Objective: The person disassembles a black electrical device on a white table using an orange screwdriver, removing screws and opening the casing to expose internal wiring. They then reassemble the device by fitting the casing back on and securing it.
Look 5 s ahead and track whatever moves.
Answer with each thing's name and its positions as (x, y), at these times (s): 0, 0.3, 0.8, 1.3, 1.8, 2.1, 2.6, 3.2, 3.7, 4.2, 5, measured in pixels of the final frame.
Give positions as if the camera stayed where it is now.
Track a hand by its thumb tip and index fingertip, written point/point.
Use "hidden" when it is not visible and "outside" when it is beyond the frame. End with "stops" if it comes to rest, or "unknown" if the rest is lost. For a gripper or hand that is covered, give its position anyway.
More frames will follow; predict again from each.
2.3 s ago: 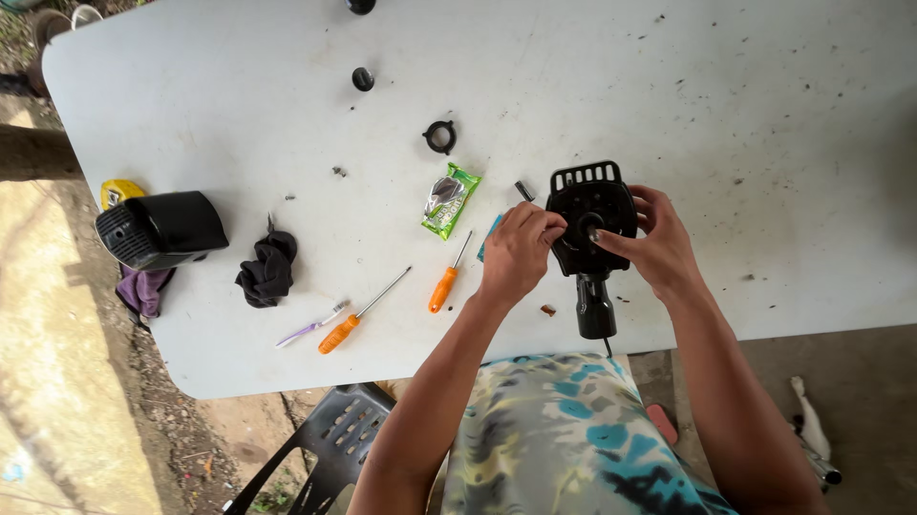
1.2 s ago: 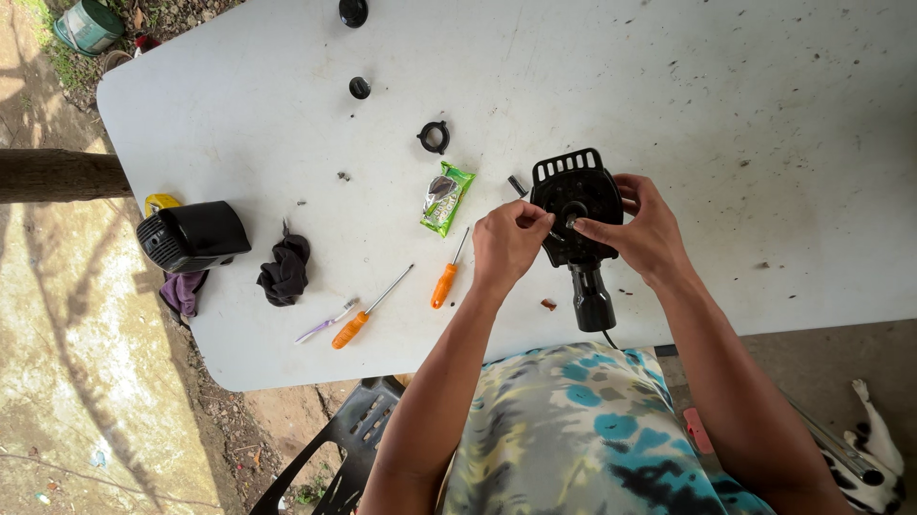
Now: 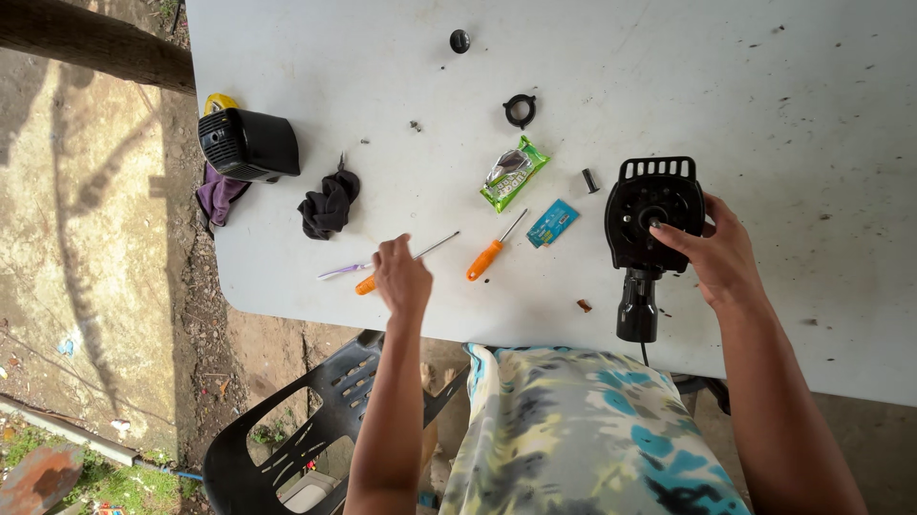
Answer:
short orange screwdriver: (491, 252) (491, 252) (494, 242) (598, 220) (617, 217) (620, 217) (630, 220) (638, 231) (656, 236) (635, 244) (649, 238)
left hand: (418, 262)/(405, 238) (432, 269)/(417, 257) (490, 253)/(479, 241) (604, 215)/(577, 218) (627, 212)/(598, 215) (628, 213)/(600, 214) (630, 222)/(624, 209) (637, 245)/(643, 195) (652, 247)/(672, 201) (652, 271)/(617, 233) (643, 254)/(665, 196)

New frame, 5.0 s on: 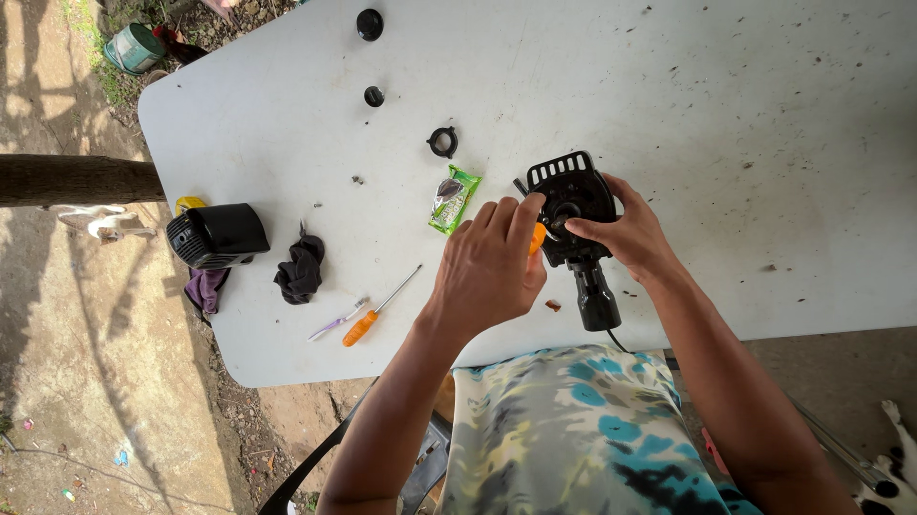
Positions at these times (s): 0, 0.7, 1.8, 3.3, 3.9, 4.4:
black fan motor assembly: (575, 225) (576, 226) (588, 229) (629, 232) (587, 225) (584, 230)
short orange screwdriver: (537, 236) (535, 228) (405, 230) stops
long orange screwdriver: (374, 315) (374, 315) (374, 315) (344, 344) (242, 423) (343, 436)
left hand: (541, 251)/(537, 197) (540, 228)/(530, 201) (511, 191)/(511, 187) (400, 343)/(382, 331) (364, 342)/(357, 343) (425, 292)/(417, 308)
right hand: (570, 226)/(595, 179) (572, 229)/(596, 182) (587, 228)/(606, 180) (634, 234)/(646, 195) (579, 227)/(604, 175) (578, 230)/(598, 174)

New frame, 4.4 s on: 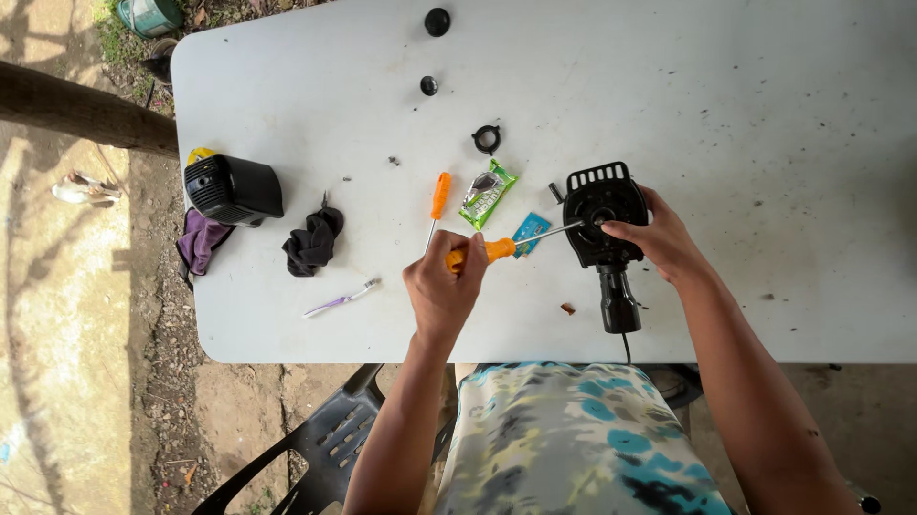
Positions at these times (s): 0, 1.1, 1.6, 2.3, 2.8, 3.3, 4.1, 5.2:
black fan motor assembly: (605, 232) (602, 231) (598, 230) (598, 232) (601, 231) (602, 232) (607, 232) (628, 244)
long orange screwdriver: (504, 248) (639, 202) (610, 206) (580, 210) (588, 224) hidden hidden (465, 300)
left hand: (480, 237)/(466, 252) (593, 230)/(628, 168) (610, 243)/(607, 190) (580, 234)/(606, 201) (616, 245)/(593, 197) (569, 244)/(594, 228) (583, 246)/(600, 236) (437, 316)/(429, 300)
right hand: (604, 227)/(622, 189) (600, 228)/(618, 191) (598, 231)/(616, 190) (599, 233)/(616, 193) (601, 229)/(618, 191) (602, 231)/(619, 192) (606, 229)/(608, 204) (631, 242)/(639, 215)

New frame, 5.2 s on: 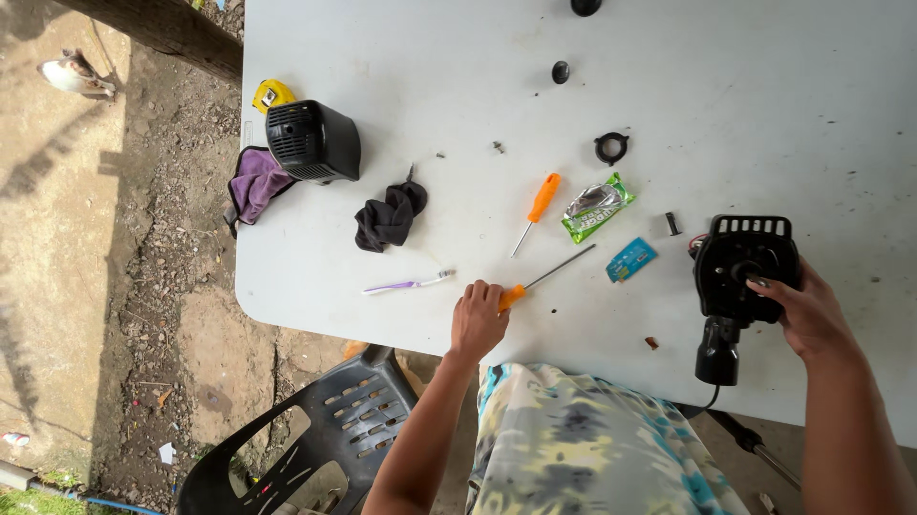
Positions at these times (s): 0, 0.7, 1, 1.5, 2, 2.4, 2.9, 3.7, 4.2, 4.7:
black fan motor assembly: (742, 280) (728, 296) (727, 296) (735, 278) (754, 277) (754, 278) (759, 281) (751, 278) stops
long orange screwdriver: (520, 290) (526, 331) (526, 331) (526, 331) (526, 331) (526, 331) (526, 331) hidden hidden (539, 336)
small metal screw: hidden (495, 148) (492, 153) (595, 226) (754, 251) (742, 246) (741, 251) (739, 248) (741, 247) hidden
left hand: (508, 311)/(503, 293) (490, 155)/(489, 139) (484, 153)/(483, 152) (590, 230)/(588, 224) (751, 249)/(752, 246) (742, 246)/(739, 241) (738, 243)/(737, 244) (736, 243)/(733, 242) (738, 245)/(733, 245) (627, 310)/(595, 309)
right hand: (753, 282)/(758, 252) (741, 293)/(748, 273) (738, 293)/(745, 272) (742, 284)/(760, 241) (753, 284)/(772, 235) (753, 286)/(770, 234) (757, 284)/(769, 235) stops

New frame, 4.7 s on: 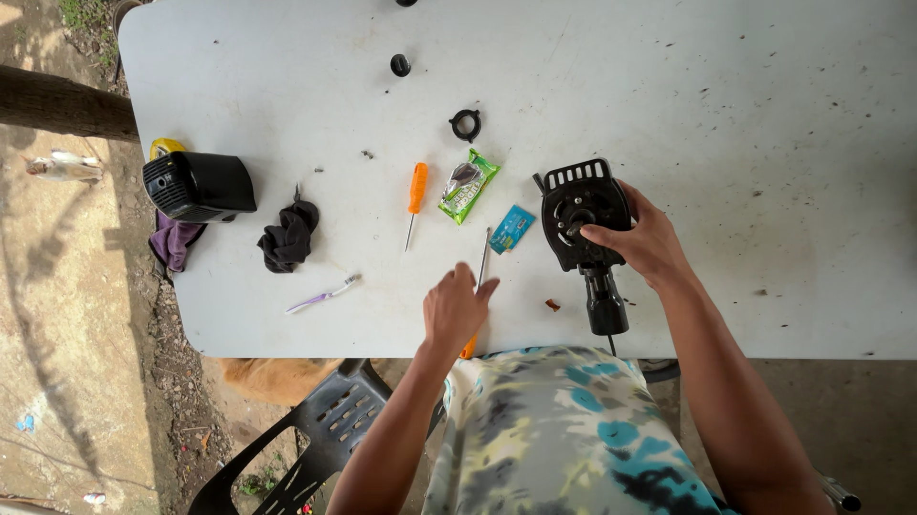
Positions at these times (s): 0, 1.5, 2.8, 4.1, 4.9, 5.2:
long orange screwdriver: (473, 322) (479, 239) (498, 252) (507, 241) (514, 222) (523, 212)
left hand: (497, 283)/(468, 287) (476, 238)/(465, 243) (519, 271)/(496, 255) (530, 259)/(506, 244) (558, 225)/(516, 231) (558, 216)/(534, 216)
right hand: (585, 234)/(606, 187) (573, 239)/(599, 191) (574, 211)/(572, 186) (585, 201)/(583, 180) stops

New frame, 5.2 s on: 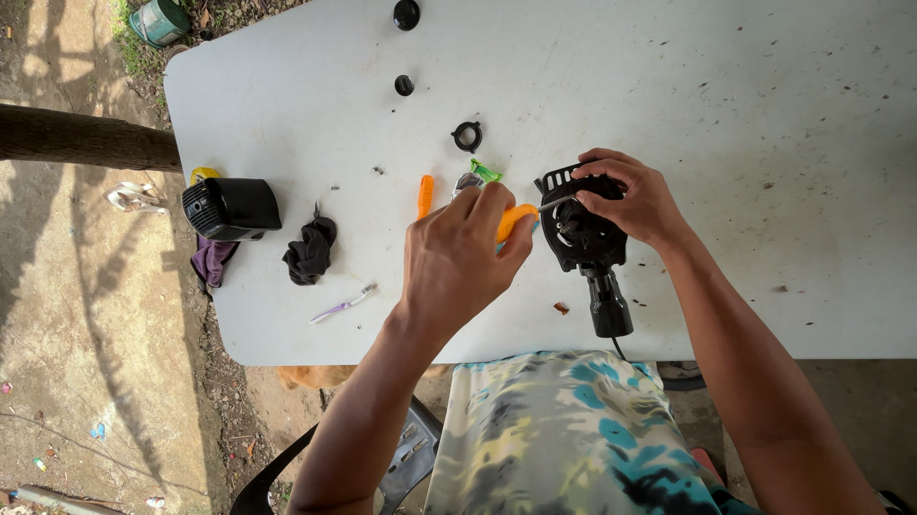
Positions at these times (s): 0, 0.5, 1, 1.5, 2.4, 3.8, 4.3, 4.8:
black fan motor assembly: (586, 233) (586, 234) (585, 234) (586, 234) (586, 232) (590, 231) (593, 234) (604, 241)
long orange screwdriver: (524, 215) (530, 221) (524, 223) (522, 228) (535, 223) (545, 205) hidden hidden
left hand: (527, 215)/(502, 216) (536, 224)/(513, 224) (525, 223)/(500, 227) (520, 228)/(496, 232) (562, 252)/(528, 195) (568, 243)/(561, 158) (554, 220)/(582, 170) (579, 236)/(599, 196)

